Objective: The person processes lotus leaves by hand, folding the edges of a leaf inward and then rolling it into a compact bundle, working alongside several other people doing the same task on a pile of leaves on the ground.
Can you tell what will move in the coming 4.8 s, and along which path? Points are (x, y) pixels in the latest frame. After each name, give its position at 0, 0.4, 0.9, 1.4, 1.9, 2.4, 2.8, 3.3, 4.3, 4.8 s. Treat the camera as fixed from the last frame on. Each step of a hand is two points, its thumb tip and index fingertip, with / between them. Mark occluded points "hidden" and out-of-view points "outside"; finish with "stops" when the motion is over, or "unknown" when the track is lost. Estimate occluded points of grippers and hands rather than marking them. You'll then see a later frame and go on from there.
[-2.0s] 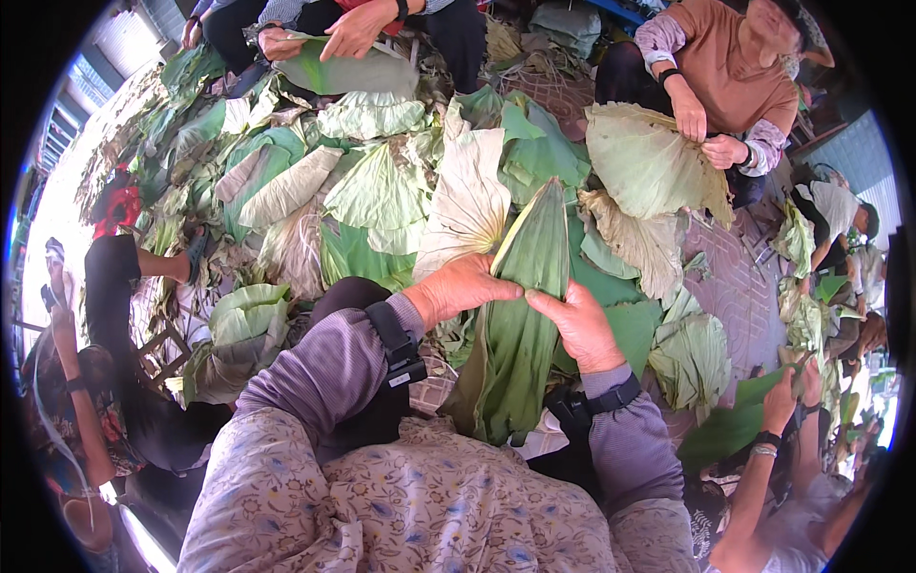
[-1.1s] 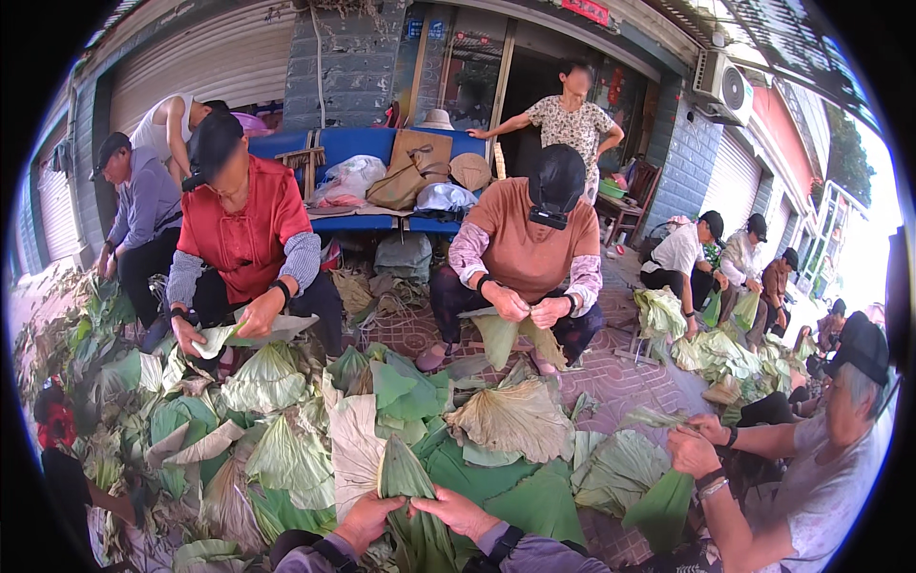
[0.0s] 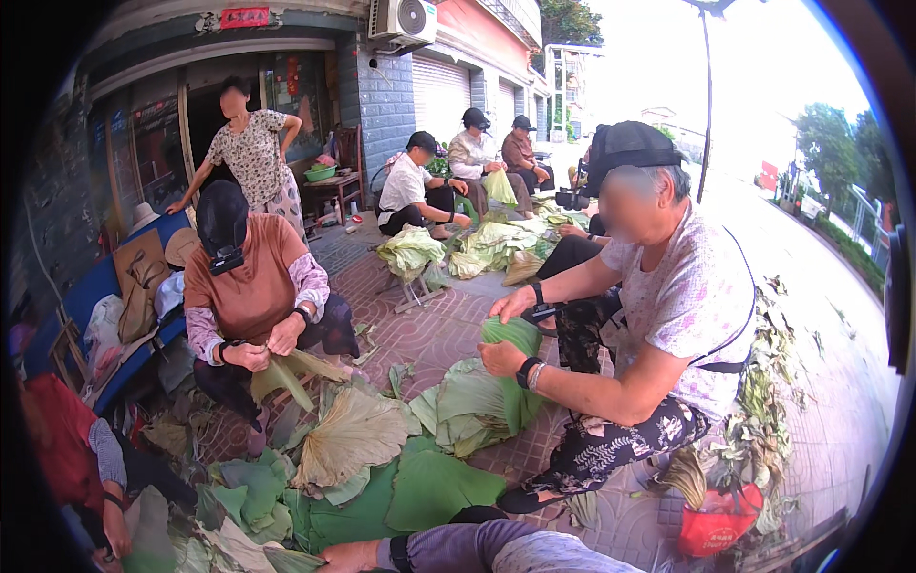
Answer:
folded green lotus leaf: (293, 560) outside (381, 565) outside hidden outside outside stops
right hand: outside outside (340, 553)/(356, 562) unknown

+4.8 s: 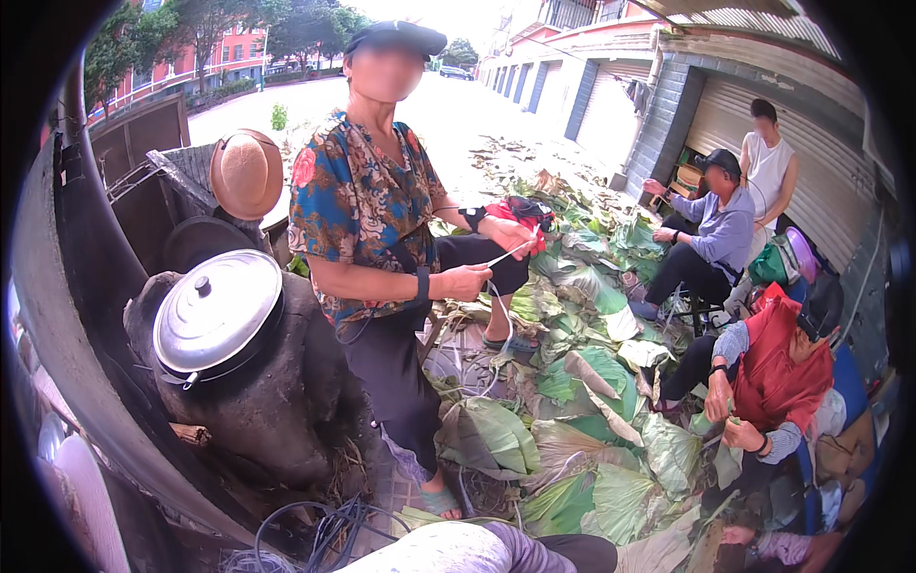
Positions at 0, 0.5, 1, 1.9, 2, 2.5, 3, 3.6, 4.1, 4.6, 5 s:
left hand: outside outside outside outside outside outside outside outside outside (647, 571)/(647, 569) outside

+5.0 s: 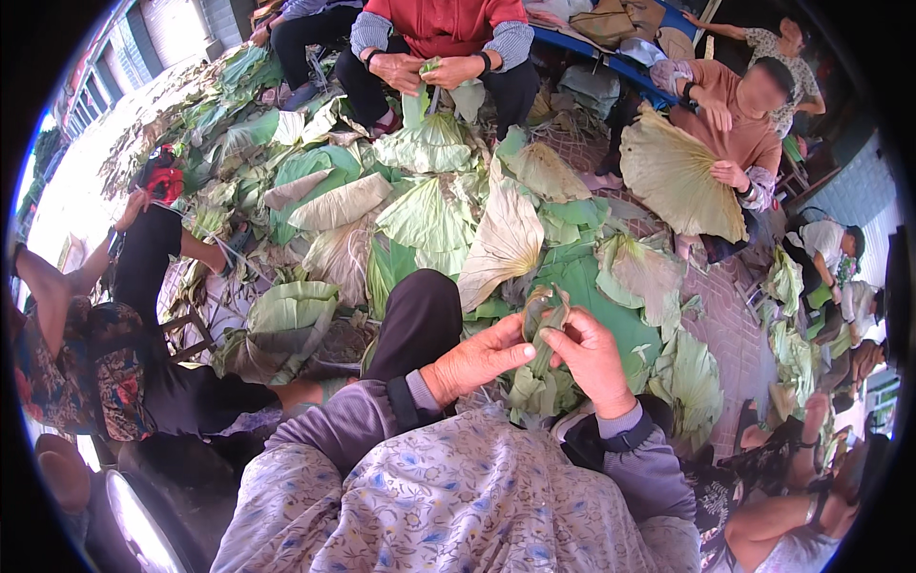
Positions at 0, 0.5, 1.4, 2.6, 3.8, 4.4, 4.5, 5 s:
small crumpled pale green lotus leaf: (544, 351) (307, 290) hidden hidden hidden hidden hidden hidden
large green lotus leaf with pale underside: (598, 308) (598, 308) (598, 308) (602, 293) (643, 265) (687, 314) (680, 309) (679, 292)
left hand: (534, 347)/(547, 322) (296, 280)/(289, 260) (390, 340)/(387, 334) (469, 309)/(475, 274) (473, 322)/(477, 284) (615, 340)/(605, 304) (622, 335)/(615, 300) (624, 325)/(627, 303)
right hand: (544, 340)/(543, 329) (602, 334)/(596, 331) (677, 339)/(680, 328) (607, 337)/(611, 347) (641, 278)/(644, 281) (637, 284)/(624, 297) (642, 283)/(631, 290) (643, 293)/(639, 280)

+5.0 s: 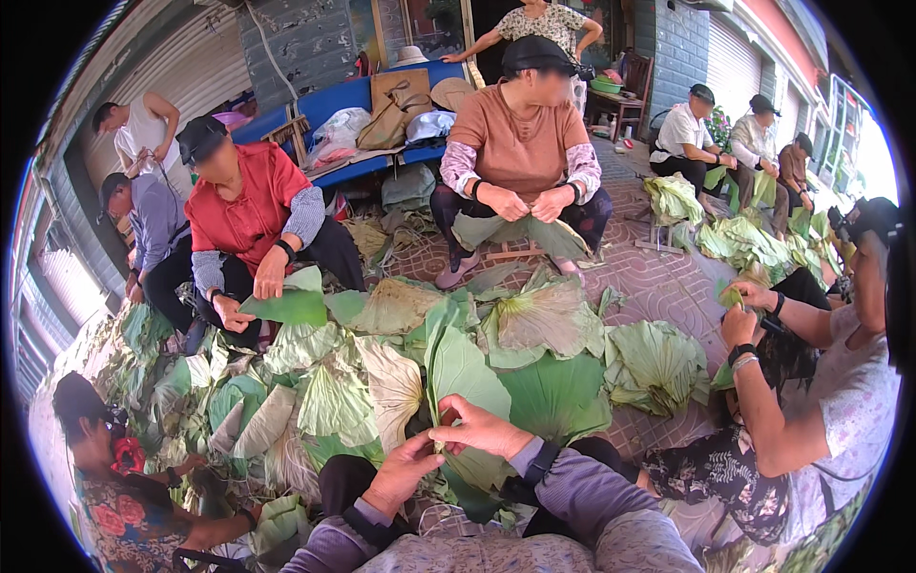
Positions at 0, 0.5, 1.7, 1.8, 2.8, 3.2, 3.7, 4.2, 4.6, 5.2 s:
large green lotus leaf with pale underside: (465, 408) (422, 474) (419, 473) (421, 477) (396, 567) (369, 523) (384, 517) (380, 517) (385, 514) (374, 514)
left hand: (443, 461)/(443, 436) (417, 501)/(420, 476) (396, 443)/(398, 441) (393, 448)/(395, 446) (365, 547)/(364, 536) (333, 526)/(337, 515) (351, 514)/(359, 510) (349, 505)/(351, 509) (350, 501)/(350, 500) (293, 489)/(303, 488)
right hand: (432, 433)/(437, 413) (416, 480)/(413, 461) (416, 463)/(412, 428) (415, 465)/(412, 434) (369, 547)/(364, 534) (338, 510)/(340, 495) (353, 495)/(350, 483) (350, 496)/(354, 483) (343, 496)/(348, 481) (360, 460)/(360, 456)

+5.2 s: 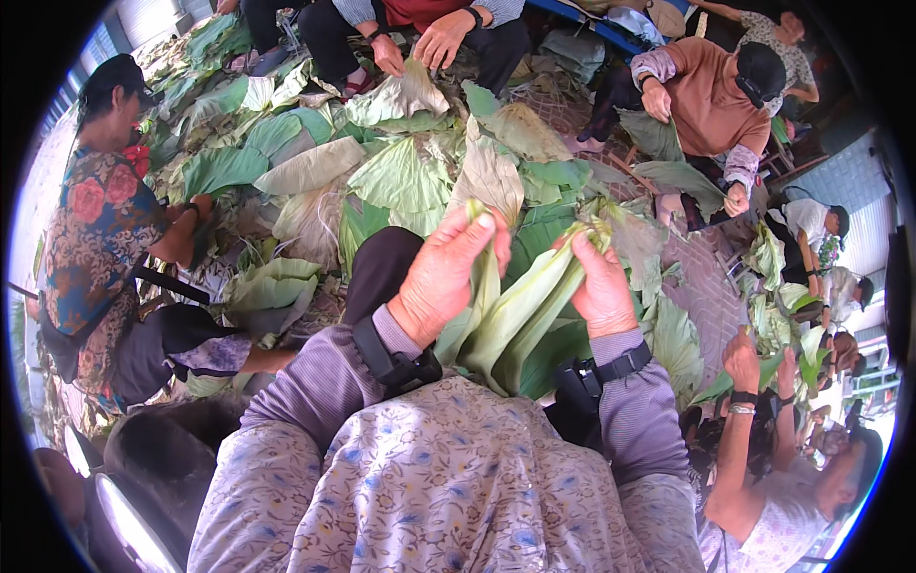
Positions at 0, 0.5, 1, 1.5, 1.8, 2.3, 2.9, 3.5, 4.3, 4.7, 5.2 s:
large green lotus leaf with pale underside: (527, 308) (614, 318) (562, 324) (531, 330) (521, 394) (513, 392) (526, 412) (569, 312) (560, 314) (533, 315) (544, 380)
left hand: (488, 220)/(500, 227) (167, 168)/(172, 158) (557, 286)/(561, 261) (537, 289)/(546, 270) (535, 344)/(524, 329) (517, 345)/(502, 333) (532, 377)/(524, 371) (383, 160)/(402, 164) (561, 278)/(560, 264) (540, 285)/(543, 275) (552, 355)/(547, 341)
right hand: (580, 236)/(570, 232) (663, 285)/(665, 272) (580, 278)/(574, 263) (557, 286)/(555, 267) (550, 333)/(553, 320) (529, 332)/(538, 323) (550, 363)/(546, 351) (673, 266)/(665, 261) (585, 278)/(579, 263) (562, 279)/(565, 272) (558, 347)/(560, 347)

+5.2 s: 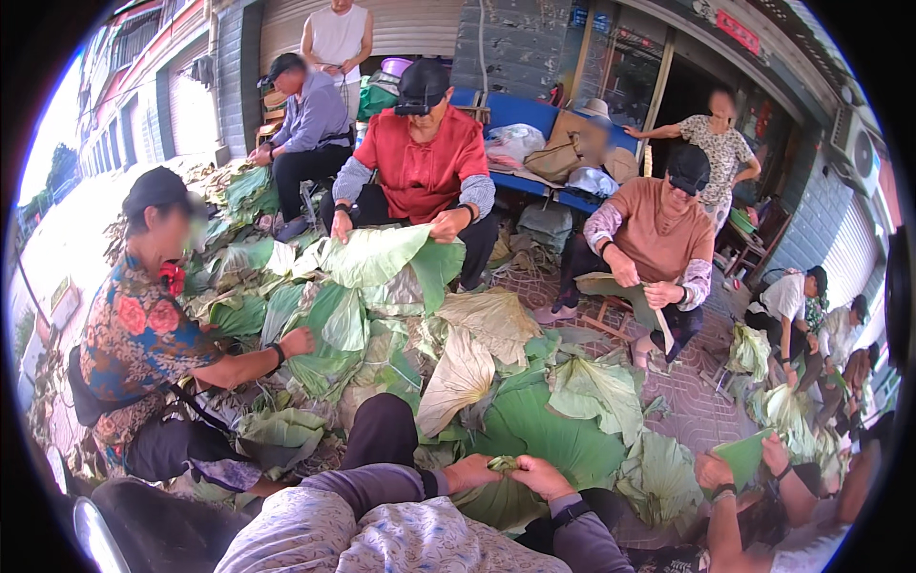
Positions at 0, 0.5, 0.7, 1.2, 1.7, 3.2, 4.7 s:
large green lotus leaf with pale underside: (501, 497) (521, 495) (520, 496) (517, 493) (517, 490) (501, 503) (534, 415)
left hand: (503, 476)/(502, 469) (526, 476)/(526, 467) (524, 475)/(524, 467) (522, 472)/(520, 466) (524, 468)/(525, 462) (500, 480)/(504, 475) (518, 383)/(524, 381)
right hand: (510, 472)/(513, 472) (531, 467)/(538, 467) (530, 470)/(534, 469) (526, 467)/(528, 463) (528, 463)/(530, 460) (514, 469)/(507, 467) (560, 373)/(557, 371)

